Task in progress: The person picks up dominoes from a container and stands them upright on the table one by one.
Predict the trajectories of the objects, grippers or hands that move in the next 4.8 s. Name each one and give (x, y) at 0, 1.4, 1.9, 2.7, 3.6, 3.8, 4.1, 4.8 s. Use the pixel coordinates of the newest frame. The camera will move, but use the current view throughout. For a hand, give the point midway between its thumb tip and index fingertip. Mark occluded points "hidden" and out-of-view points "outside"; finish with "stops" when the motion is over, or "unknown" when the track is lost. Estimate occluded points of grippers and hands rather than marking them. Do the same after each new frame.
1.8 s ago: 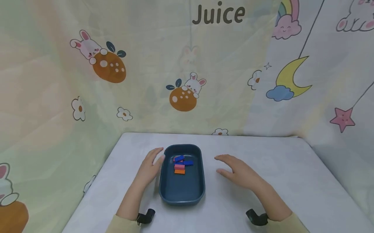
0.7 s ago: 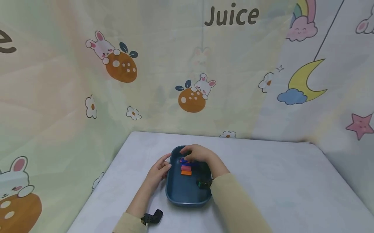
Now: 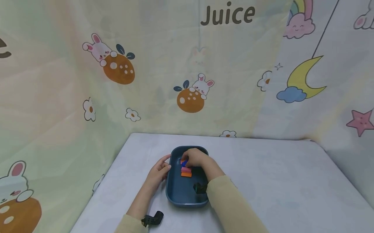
blue domino: (185, 164) (222, 161) (226, 165) stops
right hand: (184, 164) (223, 162) (227, 167) (222, 153) (182, 156) (182, 159) (181, 162) (183, 162)

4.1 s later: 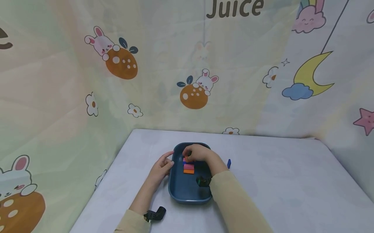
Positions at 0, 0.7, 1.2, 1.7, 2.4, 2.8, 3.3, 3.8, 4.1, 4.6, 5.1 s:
orange domino: (187, 159) (187, 157) (191, 148) (224, 149) (237, 162) stops
right hand: (184, 159) (186, 159) (191, 149) (224, 149) (238, 161) (238, 163) (239, 156) (207, 147) (188, 151) (185, 158) (185, 163)

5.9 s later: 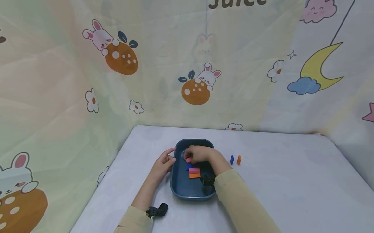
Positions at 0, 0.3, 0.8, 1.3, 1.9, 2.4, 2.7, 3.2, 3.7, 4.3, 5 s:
pink domino: (188, 160) (188, 159) (188, 149) (213, 145) (248, 156) (247, 160) stops
right hand: (188, 162) (188, 161) (189, 152) (215, 145) (251, 156) (251, 160) (250, 160) (250, 160) (250, 159) (225, 148) (190, 156)

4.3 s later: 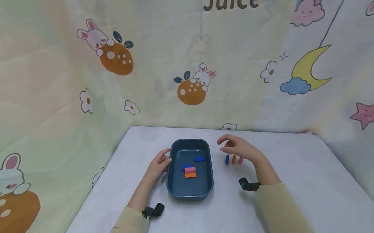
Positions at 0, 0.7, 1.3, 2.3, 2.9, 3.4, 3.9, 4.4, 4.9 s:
blue domino: (187, 167) (187, 167) (184, 167) (184, 161) (183, 151) (214, 144) (244, 151) (249, 158) (247, 159)
right hand: (220, 147) (186, 155) (184, 167) (184, 162) (186, 152) (216, 144) (247, 151) (252, 157) (251, 159)

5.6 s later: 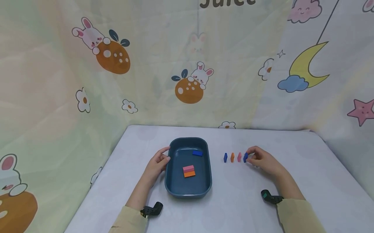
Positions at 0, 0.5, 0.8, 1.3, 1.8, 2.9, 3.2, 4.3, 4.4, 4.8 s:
pink domino: (188, 168) (188, 168) (188, 168) (188, 168) (188, 168) (184, 167) (183, 163) (252, 150) (253, 152) (251, 157)
right hand: (249, 157) (251, 155) (250, 152) (219, 146) (189, 156) (184, 169) (182, 165) (254, 149) (255, 151) (253, 156)

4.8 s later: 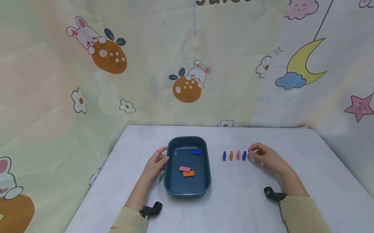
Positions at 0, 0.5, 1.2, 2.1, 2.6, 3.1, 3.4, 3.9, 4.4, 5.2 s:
pink domino: (185, 169) (185, 169) (185, 169) (185, 169) (184, 169) (183, 171) (183, 171) (184, 156) (215, 150) (227, 165)
right hand: (251, 154) (251, 153) (247, 145) (189, 154) (182, 169) (183, 172) (184, 173) (186, 158) (215, 150) (230, 166)

